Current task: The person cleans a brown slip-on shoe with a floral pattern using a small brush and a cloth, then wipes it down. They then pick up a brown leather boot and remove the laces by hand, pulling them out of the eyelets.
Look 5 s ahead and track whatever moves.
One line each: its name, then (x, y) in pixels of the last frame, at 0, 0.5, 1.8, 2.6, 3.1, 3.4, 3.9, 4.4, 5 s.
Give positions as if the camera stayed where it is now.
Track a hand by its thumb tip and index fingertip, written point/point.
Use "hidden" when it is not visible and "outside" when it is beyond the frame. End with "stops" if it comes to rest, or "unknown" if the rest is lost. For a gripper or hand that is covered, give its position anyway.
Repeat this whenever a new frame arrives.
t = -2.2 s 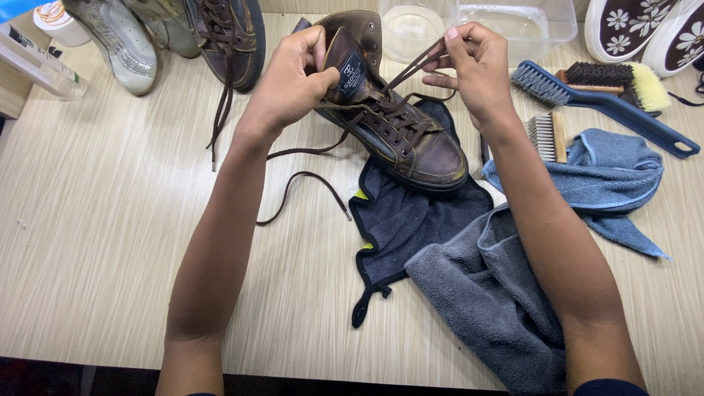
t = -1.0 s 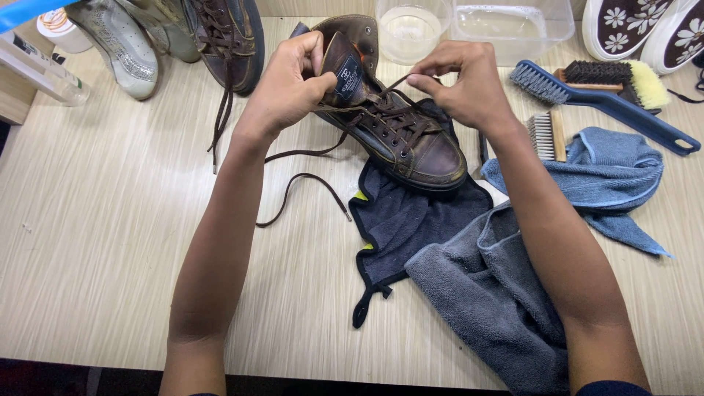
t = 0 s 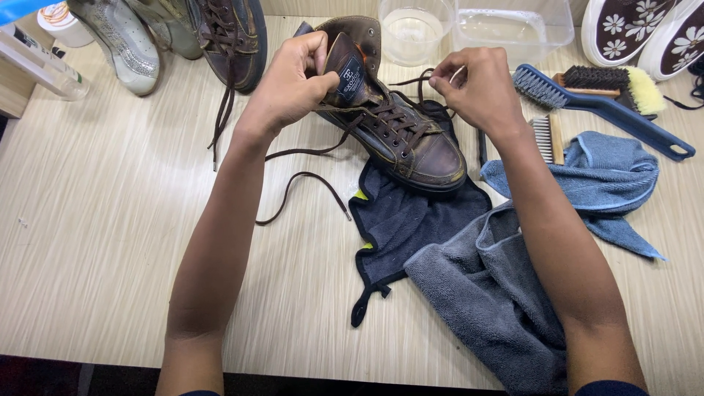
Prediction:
brown leather boot: (386, 118) (386, 116) (383, 119) (387, 118) (384, 117) (384, 114) (363, 107) (368, 109) (365, 102)
brown shoelace: (394, 112) (393, 114) (385, 118) (392, 111) (393, 110) (393, 108) (378, 104) stops
gray microfiber towel: (500, 295) (500, 295) (500, 295) (500, 295) (500, 295) (500, 295) (500, 295) (534, 293) (576, 173)
left hand: (330, 81)/(313, 74) (343, 66)/(324, 61) (347, 56)/(335, 56) (373, 90)/(335, 74) (378, 94)/(339, 71) (373, 86)/(341, 60) (355, 68)/(308, 58) (356, 78)/(324, 68) (350, 86)/(322, 74)
right hand: (431, 78)/(432, 81) (390, 99)/(383, 87) (379, 112)/(382, 109) (395, 90)/(392, 92) (398, 87)/(398, 89) (400, 89)/(396, 76) (466, 296)/(458, 246) (483, 235)/(459, 222) (578, 99)/(616, 81)

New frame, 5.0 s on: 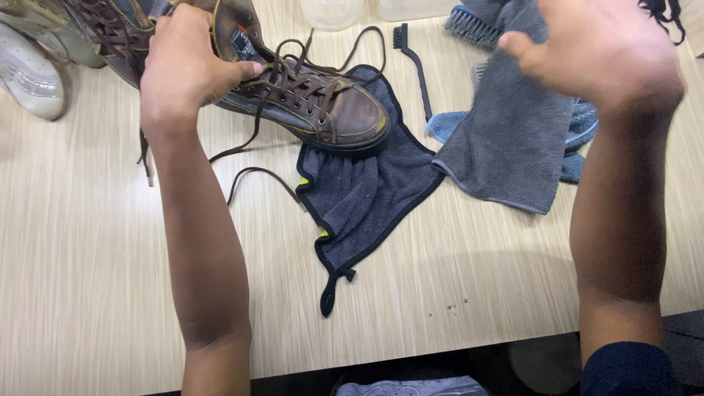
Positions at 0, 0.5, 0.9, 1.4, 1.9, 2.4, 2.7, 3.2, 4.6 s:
gray microfiber towel: (515, 121) (501, 94) stops
left hand: (264, 71)/(228, 64) (256, 68)/(219, 49) (263, 71)/(236, 54) (253, 72)/(239, 45) (251, 79)/(240, 45) (254, 84)/(244, 55) (252, 84)/(243, 56) (253, 84)/(246, 53) (252, 86)/(243, 59)
right hand: (504, 40)/(541, 13) (269, 87)/(241, 71) (268, 78)/(264, 66) (302, 54)/(301, 52) (275, 88)/(266, 78) (283, 88)/(272, 78) (310, 75)/(310, 69) (275, 93)/(265, 75) (313, 79)/(315, 75)

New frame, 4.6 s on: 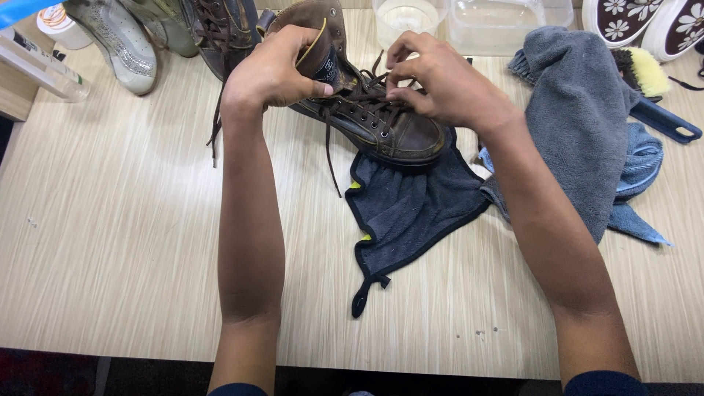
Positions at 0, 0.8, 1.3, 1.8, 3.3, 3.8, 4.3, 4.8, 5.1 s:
left hand: (333, 92)/(330, 68) (333, 92)/(329, 67) (330, 96)/(324, 59) (339, 79)/(331, 72) (327, 67)/(340, 13) (369, 90)/(352, 67) (351, 92)/(369, 89) (373, 83)/(373, 97) (360, 97)/(341, 123)
right hand: (389, 94)/(392, 91) (471, 88)/(472, 83) (371, 103)/(372, 95) (433, 112)/(434, 105) (394, 83)/(391, 74) (377, 85)/(373, 82) (383, 76)/(380, 79) stops

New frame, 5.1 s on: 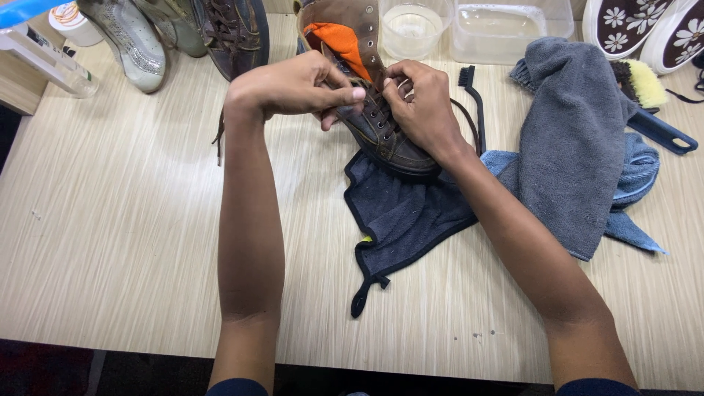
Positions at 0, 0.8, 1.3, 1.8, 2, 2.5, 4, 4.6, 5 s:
left hand: (365, 98)/(346, 124) (374, 84)/(366, 105) (358, 121)/(363, 128) (382, 80)/(364, 81) (370, 83)/(369, 86) (361, 98)/(364, 103) (381, 77)/(371, 74) (352, 110)/(356, 119) (357, 143)/(356, 122)

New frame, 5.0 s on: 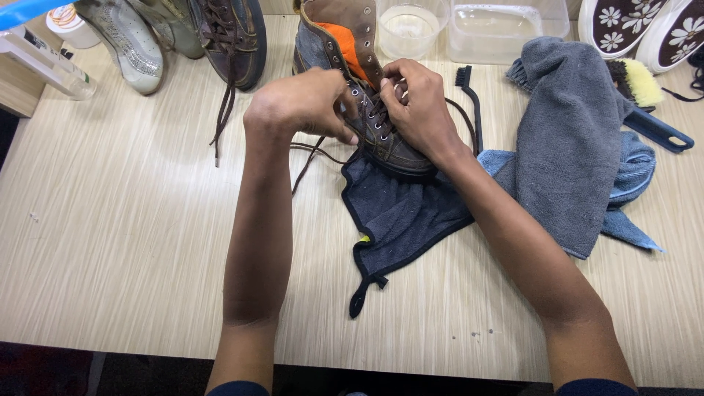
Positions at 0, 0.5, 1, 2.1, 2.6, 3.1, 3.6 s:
left hand: (353, 143)/(352, 123) (365, 125)/(368, 111) (349, 115)/(337, 117) (344, 76)/(315, 46) (346, 69)/(338, 59) (360, 60)/(356, 59) (353, 50)/(355, 34)
right hand: (384, 79)/(381, 78) (384, 78)/(382, 78) (382, 78)/(380, 78) (399, 86)/(383, 87) (399, 87)/(383, 86) (386, 68)/(393, 82) (364, 99)/(354, 86)

